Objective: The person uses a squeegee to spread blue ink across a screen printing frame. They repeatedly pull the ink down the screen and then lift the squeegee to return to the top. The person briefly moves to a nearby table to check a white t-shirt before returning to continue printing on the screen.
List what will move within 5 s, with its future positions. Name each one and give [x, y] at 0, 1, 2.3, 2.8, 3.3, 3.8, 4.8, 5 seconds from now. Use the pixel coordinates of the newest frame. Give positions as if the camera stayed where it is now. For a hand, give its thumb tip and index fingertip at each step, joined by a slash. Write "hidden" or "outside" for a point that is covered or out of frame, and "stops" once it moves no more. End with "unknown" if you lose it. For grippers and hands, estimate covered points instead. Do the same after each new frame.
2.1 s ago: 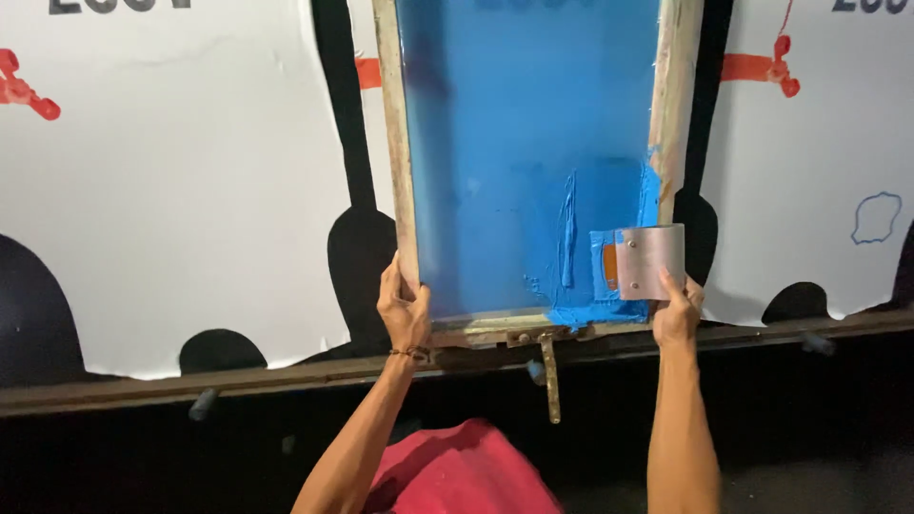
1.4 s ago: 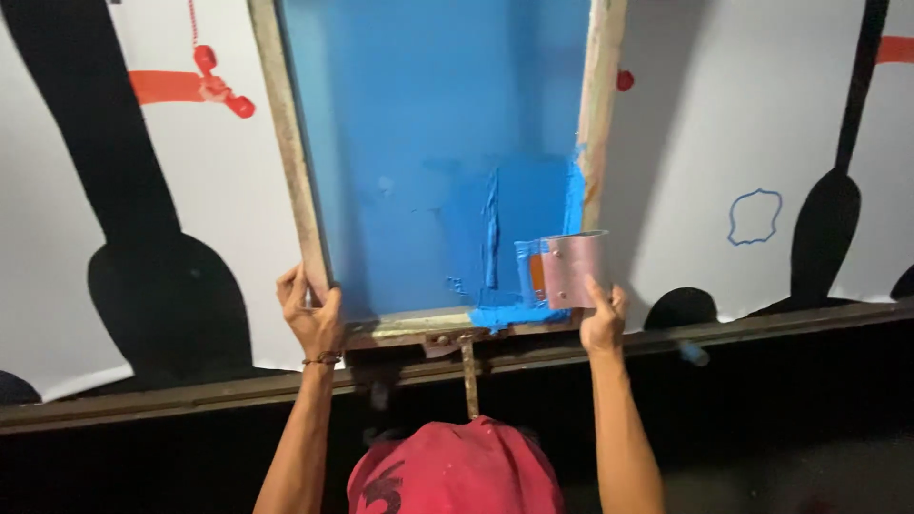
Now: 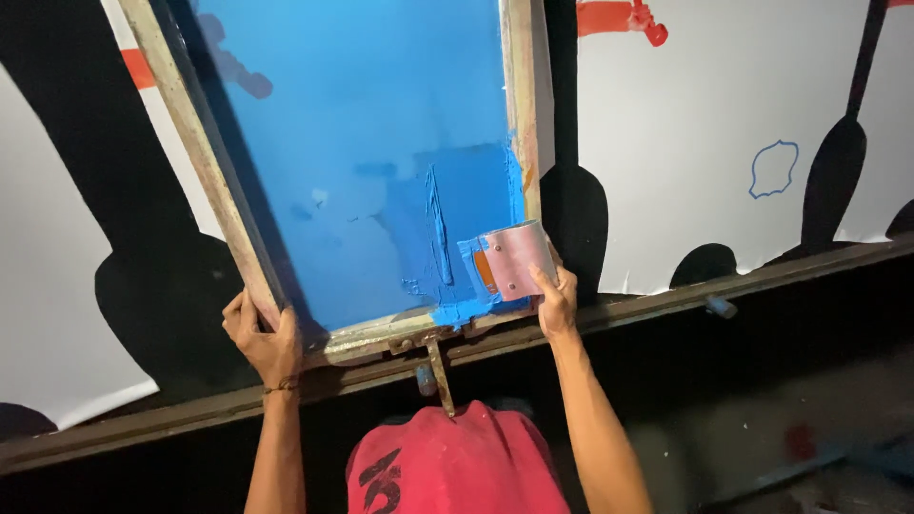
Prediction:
metal-handled squeegee: [508, 263] [484, 281] outside outside outside outside outside outside
left hand: [286, 308]/[244, 279] [279, 336]/[241, 320] outside outside outside outside outside outside
right hand: [524, 257]/[526, 262] [499, 291]/[509, 281] outside outside outside outside outside outside

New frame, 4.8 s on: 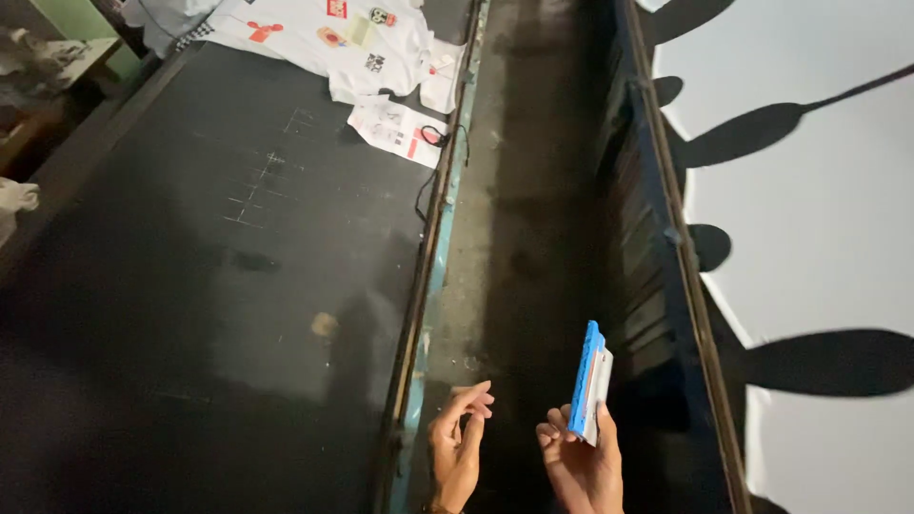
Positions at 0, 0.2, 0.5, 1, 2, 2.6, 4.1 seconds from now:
metal-handled squeegee: [591, 383] [573, 334] [569, 259] [563, 189] [467, 129] [462, 142] [462, 149]
left hand: [478, 408]/[491, 386] [476, 378]/[489, 348] [490, 295]/[500, 274] [501, 222]/[506, 199] [445, 134]/[439, 131] [461, 153]/[453, 137] [463, 153]/[458, 140]
right hand: [598, 402]/[586, 397] [581, 350]/[570, 350] [581, 269]/[567, 275] [571, 196]/[566, 202] [474, 119]/[465, 134] [463, 127]/[458, 152] [462, 134]/[456, 156]

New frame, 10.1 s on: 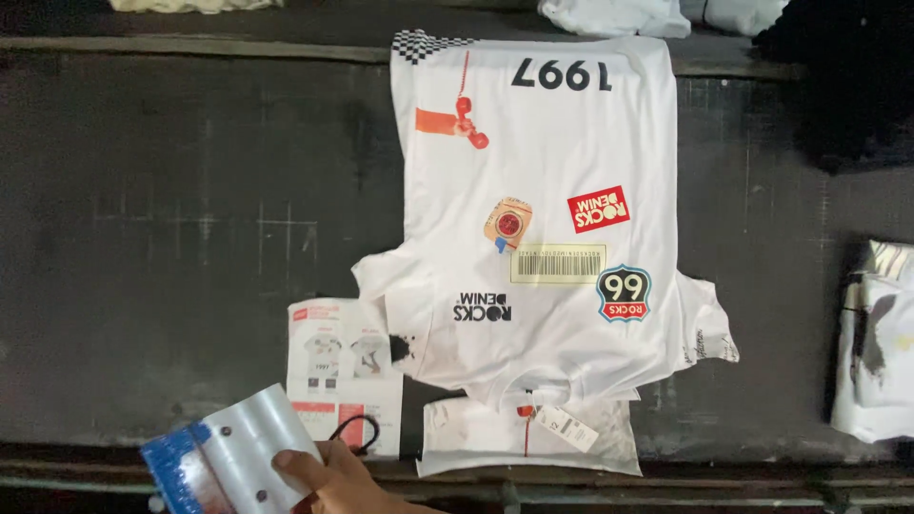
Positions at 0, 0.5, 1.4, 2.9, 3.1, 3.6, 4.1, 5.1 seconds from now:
metal-handled squeegee: [231, 460] outside outside outside outside outside outside outside
right hand: [281, 447]/[298, 453] outside outside outside outside outside outside outside

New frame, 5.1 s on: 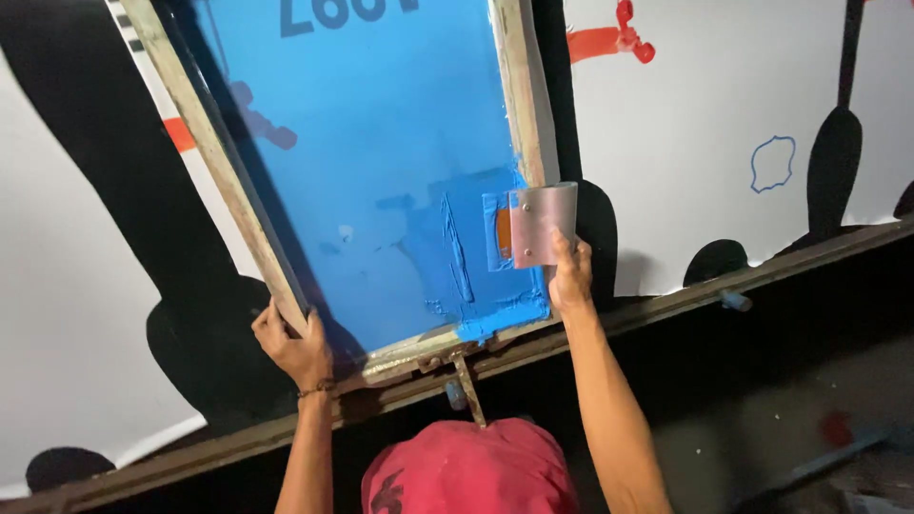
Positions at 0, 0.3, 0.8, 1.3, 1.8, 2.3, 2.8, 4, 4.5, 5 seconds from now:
metal-handled squeegee: [530, 227] [534, 226] [534, 230] [525, 227] [524, 251] [505, 298] [501, 302] [507, 275] [506, 260] [507, 263]
left hand: [313, 311]/[273, 296] [312, 315]/[273, 293] [310, 315]/[270, 292] [312, 316]/[273, 291] [361, 335]/[324, 313] [487, 309]/[486, 296] [481, 313]/[478, 299] [485, 295]/[493, 280] stops
right hand: [539, 224]/[546, 226] [548, 225]/[545, 224] [549, 228]/[547, 227] [538, 224]/[539, 230] [542, 264]/[546, 258] [526, 300]/[528, 289] [521, 304]/[530, 296] [542, 277]/[527, 268] [542, 269]/[524, 259] [544, 268]/[528, 263]

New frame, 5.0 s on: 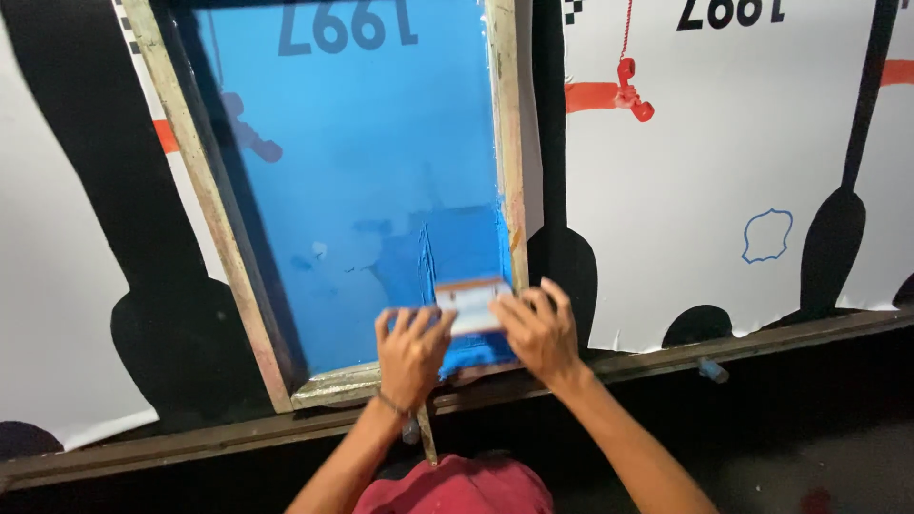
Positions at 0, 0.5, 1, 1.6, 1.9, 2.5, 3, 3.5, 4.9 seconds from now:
metal-handled squeegee: [474, 304] [470, 291] [475, 338] [491, 341] [486, 324] [496, 320] [491, 315] stops
left hand: [447, 327]/[454, 317] [448, 322]/[452, 307] [443, 365]/[457, 349] [335, 351]/[306, 331] [280, 349]/[244, 338] [277, 349]/[250, 331] [277, 348]/[254, 335] [276, 338]/[263, 334] [278, 334]/[253, 322]
right hand: [511, 314]/[495, 307] [508, 310]/[487, 295] [513, 358]/[491, 340] [502, 352]/[508, 336] [509, 337]/[508, 313] [521, 327]/[520, 307] [518, 320]/[522, 288] stops

